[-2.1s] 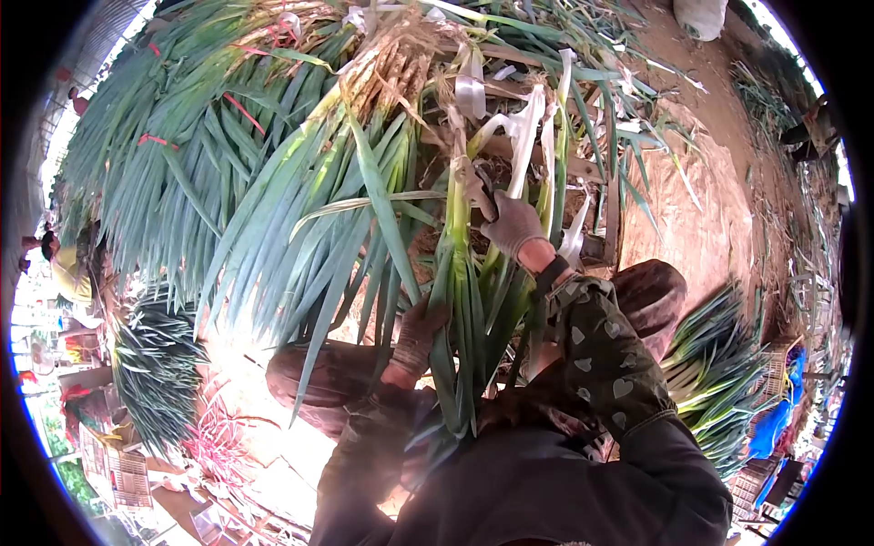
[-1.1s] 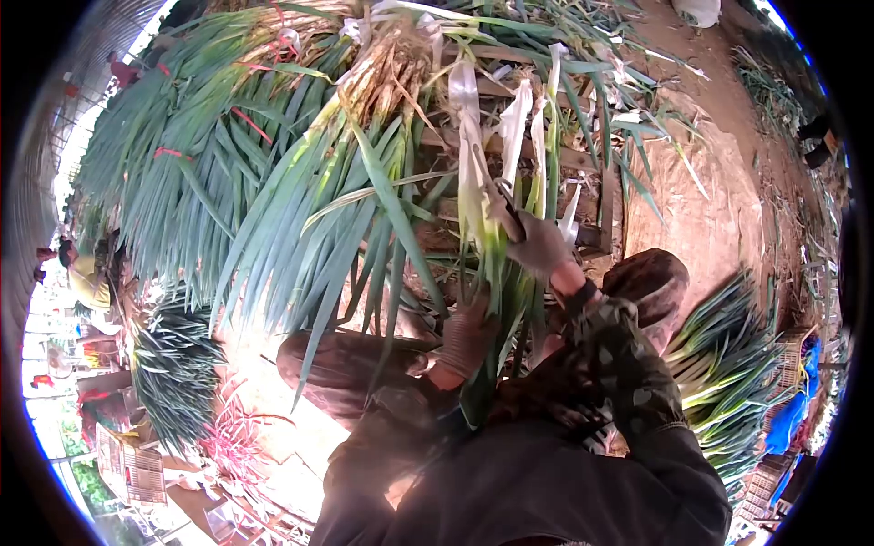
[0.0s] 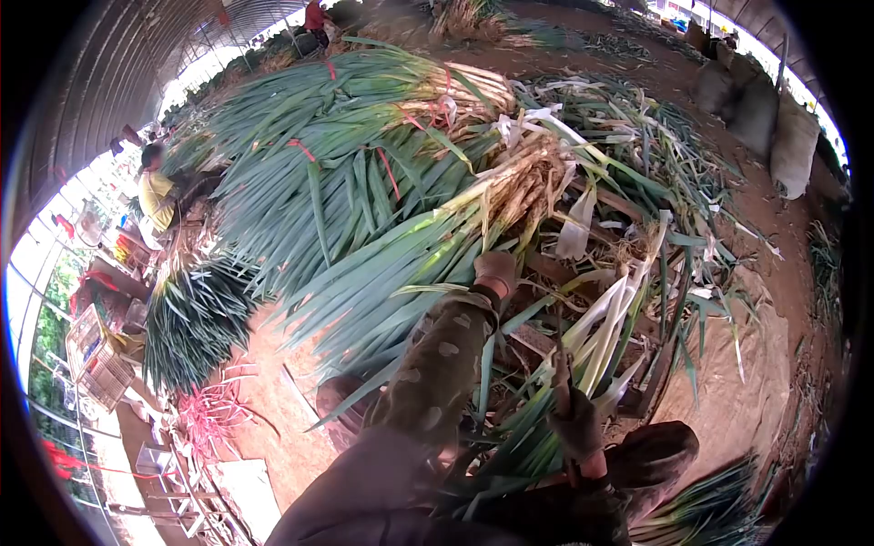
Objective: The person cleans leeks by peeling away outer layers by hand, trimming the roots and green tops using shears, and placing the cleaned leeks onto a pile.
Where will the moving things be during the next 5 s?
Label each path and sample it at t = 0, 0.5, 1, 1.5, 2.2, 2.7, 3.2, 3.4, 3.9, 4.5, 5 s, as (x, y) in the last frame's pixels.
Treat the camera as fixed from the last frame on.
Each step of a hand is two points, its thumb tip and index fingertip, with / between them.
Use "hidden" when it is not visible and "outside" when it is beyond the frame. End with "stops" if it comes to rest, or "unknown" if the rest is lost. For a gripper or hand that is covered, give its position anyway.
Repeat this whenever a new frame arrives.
long-nosed hand tool (shears): (561, 375) (553, 377) (545, 381) (527, 415) (542, 361) (550, 312) (553, 289) (574, 308) (551, 372) (536, 412) (497, 439)
leek: (497, 253) (536, 339) (529, 347) (527, 354) (522, 349) (520, 343) (522, 355) stops
leek: hidden (422, 267) (422, 267) (422, 267) (422, 267) (422, 267) (422, 267) (422, 267) (429, 278) (484, 364) (490, 365)
left hand: (510, 279)/(506, 274) (523, 365)/(516, 352) (522, 376)/(511, 358) (518, 386)/(506, 361) (516, 386)/(504, 359) (506, 381)/(504, 366) (510, 389)/(507, 373) (511, 384)/(507, 368) (429, 279)/(428, 267) (489, 370)/(474, 342) (492, 378)/(479, 360)
right hand: (553, 414)/(562, 390) (546, 423)/(558, 395) (534, 428)/(548, 410) (525, 454)/(540, 442) (537, 391)/(556, 379) (544, 340)/(563, 330) (551, 321)/(565, 310) (563, 340)/(576, 332) (542, 402)/(554, 382) (525, 450)/(540, 425) (495, 479)/(513, 454)

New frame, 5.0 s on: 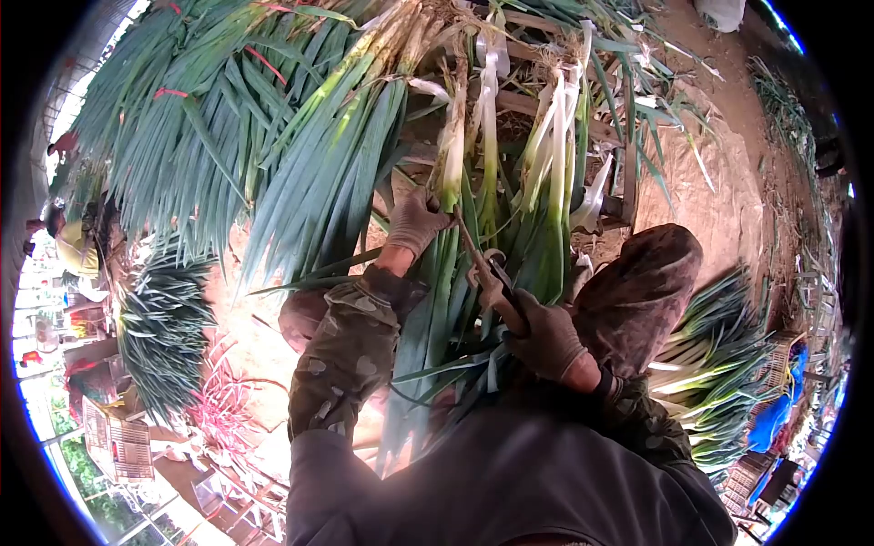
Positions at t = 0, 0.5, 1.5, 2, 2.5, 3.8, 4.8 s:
long-nosed hand tool (shears): (490, 284) (486, 219) (480, 117) (533, 237) (556, 222) (524, 168) (479, 198)
leek: (448, 205) (449, 198) (448, 195) (451, 197) (488, 192) (515, 194) (515, 194)
leek: hidden hidden hidden hidden hidden (402, 98) (431, 120)
left hand: (455, 220)/(434, 207) (460, 220)/(443, 199) (453, 217)/(450, 197) (457, 212)/(450, 195) (494, 213)/(479, 185) (434, 152)/(420, 127) (413, 178)/(393, 160)
right hand: (507, 331)/(514, 295) (496, 257)/(507, 232) (488, 144)/(496, 134) (544, 284)/(547, 253) (555, 268)/(560, 238) (531, 206)/(531, 177) (499, 240)/(503, 210)

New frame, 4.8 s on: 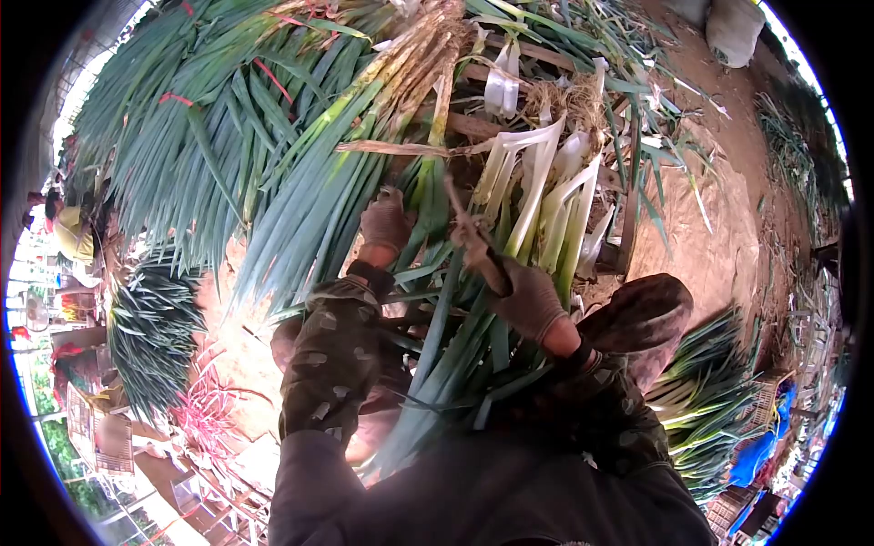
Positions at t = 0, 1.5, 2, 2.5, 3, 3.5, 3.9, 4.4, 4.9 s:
long-nosed hand tool (shears): (475, 247) (468, 212) (465, 203) (461, 149) (460, 112) (484, 166) (518, 220) (508, 240) (536, 262)
leek: (434, 157) (431, 182) (428, 174) (430, 172) (431, 182) (441, 185) (468, 214) stops
left hand: (412, 214)/(394, 193) (430, 230)/(405, 204) (431, 225)/(407, 198) (433, 229)/(421, 190) (434, 235)/(417, 198) (431, 235)/(439, 204) (458, 274)/(469, 234) (451, 271)/(451, 241) (478, 222)/(464, 212)
right hand: (491, 292)/(498, 261) (479, 251)/(489, 222) (476, 238)/(489, 215) (466, 178)/(482, 160) (459, 133)/(474, 119) (486, 198)/(496, 180) (516, 261)/(524, 235) (516, 279)/(524, 255) (531, 304)/(540, 277)

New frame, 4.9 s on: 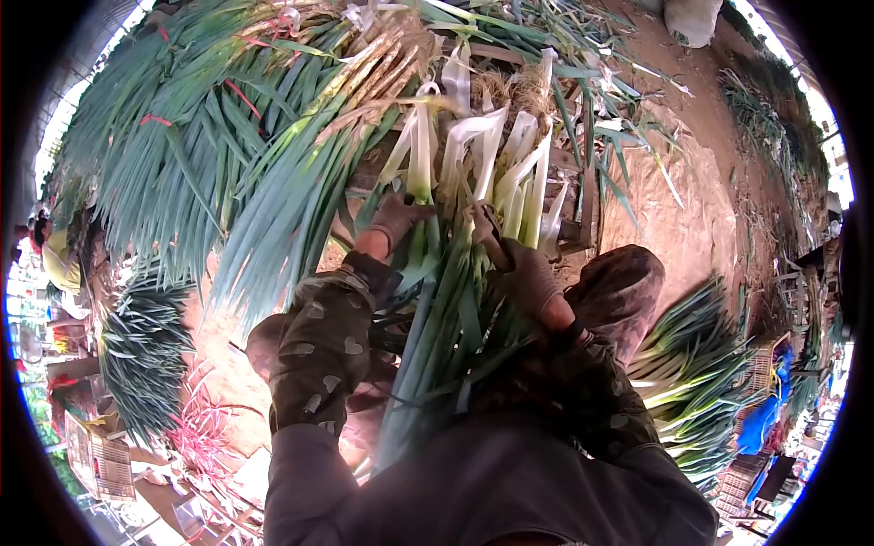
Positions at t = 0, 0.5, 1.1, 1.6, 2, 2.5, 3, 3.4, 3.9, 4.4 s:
long-nosed hand tool (shears): (490, 238) (532, 245) (593, 251) hidden hidden hidden hidden hidden hidden hidden
leek: (468, 229) (468, 229) (468, 229) (476, 224) (508, 222) (469, 251) (485, 236) (509, 190) (630, 225) (611, 216)
leek: (421, 202) (463, 222) (461, 225) (449, 232) (451, 235) (466, 239) (490, 218) (507, 158) (622, 217) (597, 232)
left hand: (434, 209)/(422, 202) (472, 245)/(470, 224) (478, 236)/(465, 218) (467, 253)/(465, 229) (457, 266)/(453, 234) (493, 288)/(492, 258) (390, 123)/(402, 111) (370, 118)/(374, 99) (396, 73)/(386, 75) outside
right hand: (490, 278)/(496, 252) (533, 282)/(538, 254) (575, 271)/(594, 252) (475, 191)/(496, 197) (499, 151)/(501, 163) (474, 184)/(483, 186) (498, 182)/(498, 165) (506, 114)/(503, 97) (630, 159)/(625, 132) (572, 134)/(572, 88)

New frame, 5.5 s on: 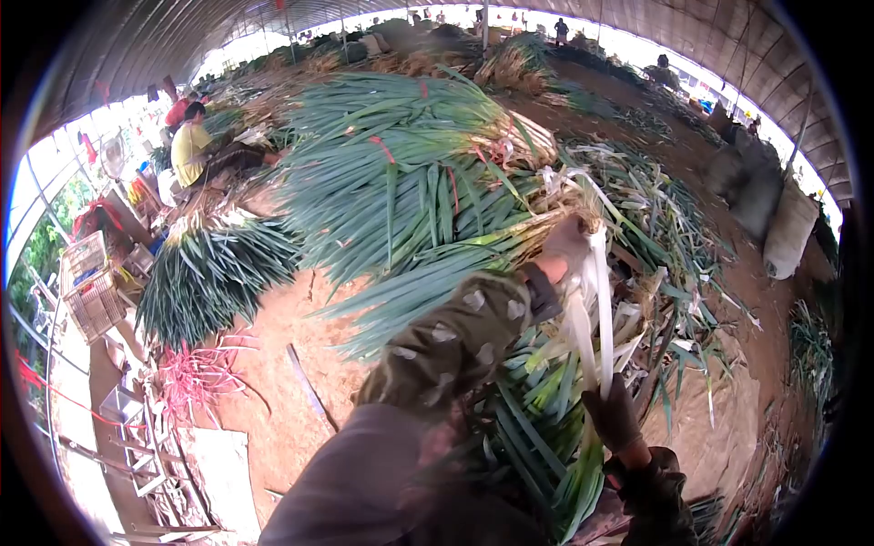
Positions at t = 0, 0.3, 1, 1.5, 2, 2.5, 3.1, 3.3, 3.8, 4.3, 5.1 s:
leek: (602, 423) (594, 493) (617, 458) (627, 456) (662, 454) (657, 455) (636, 461) (636, 459) (649, 413) (644, 388) outside
leek: (590, 420) (580, 493) (607, 454) (616, 453) (653, 447) (650, 449) (627, 455) (627, 452) (635, 403) (632, 364) outside
peeled leek skins and leaves: (574, 314) (512, 167) (597, 329) (583, 274) (554, 331) (635, 206) (595, 264) stops
left hand: (594, 234)/(589, 226) (531, 170)/(526, 163) (611, 325)/(619, 316) (616, 205)/(613, 200) (688, 297)/(688, 287) (720, 182)/(724, 168) (648, 227)/(645, 222) (611, 236)/(617, 228) (703, 297)/(703, 298) (740, 282)/(740, 268) (572, 361)/(566, 350)
right hand: (585, 393)/(603, 385) (584, 444)/(599, 431) (616, 408)/(629, 387) (625, 406)/(642, 388) (679, 401)/(690, 385) (672, 405)/(684, 392) (647, 408)/(659, 391) (647, 405)/(660, 389) (648, 362)/(662, 344) (748, 295)/(753, 252) outside

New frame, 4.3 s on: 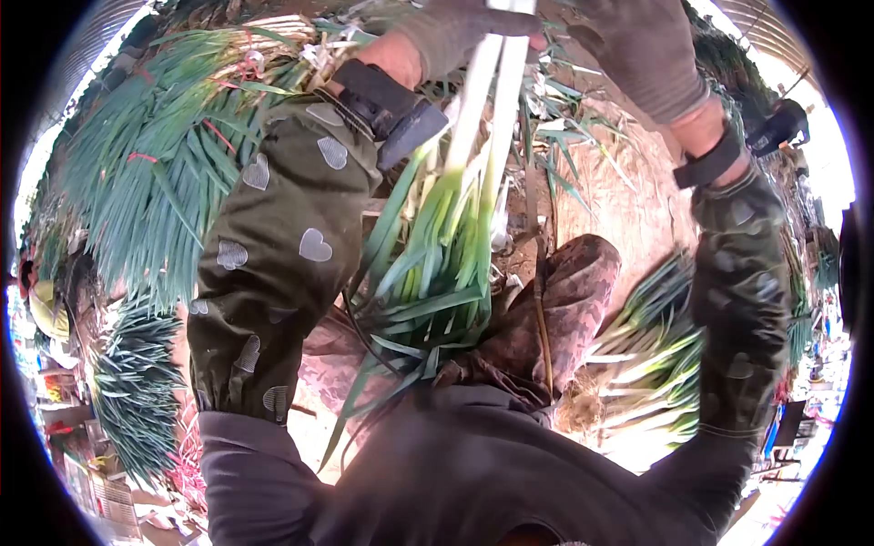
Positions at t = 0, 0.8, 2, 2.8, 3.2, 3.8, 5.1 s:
leek: hidden (457, 213) (445, 219) (468, 253) (466, 251) (513, 247) (538, 157)
leek: (486, 212) (720, 345) hidden hidden hidden hidden hidden
leek: (448, 191) (712, 343) hidden hidden hidden hidden hidden
peeled leek skins and leaves: hidden hidden (427, 149) (444, 155) (436, 127) (393, 240) (459, 52)
left hand: (547, 12)/(542, 2) (424, 209)/(412, 202) (457, 201)/(449, 206) (373, 21)/(373, 21) (447, 75)/(449, 73) (450, 148)/(447, 135) (526, 149)/(531, 132)
right hand: (576, 28)/outside (665, 385)/(668, 385) (461, 138)/(452, 145) (480, 148)/(463, 166) (477, 149)/(454, 169) (550, 178)/(534, 190) (646, 258)/(656, 245)

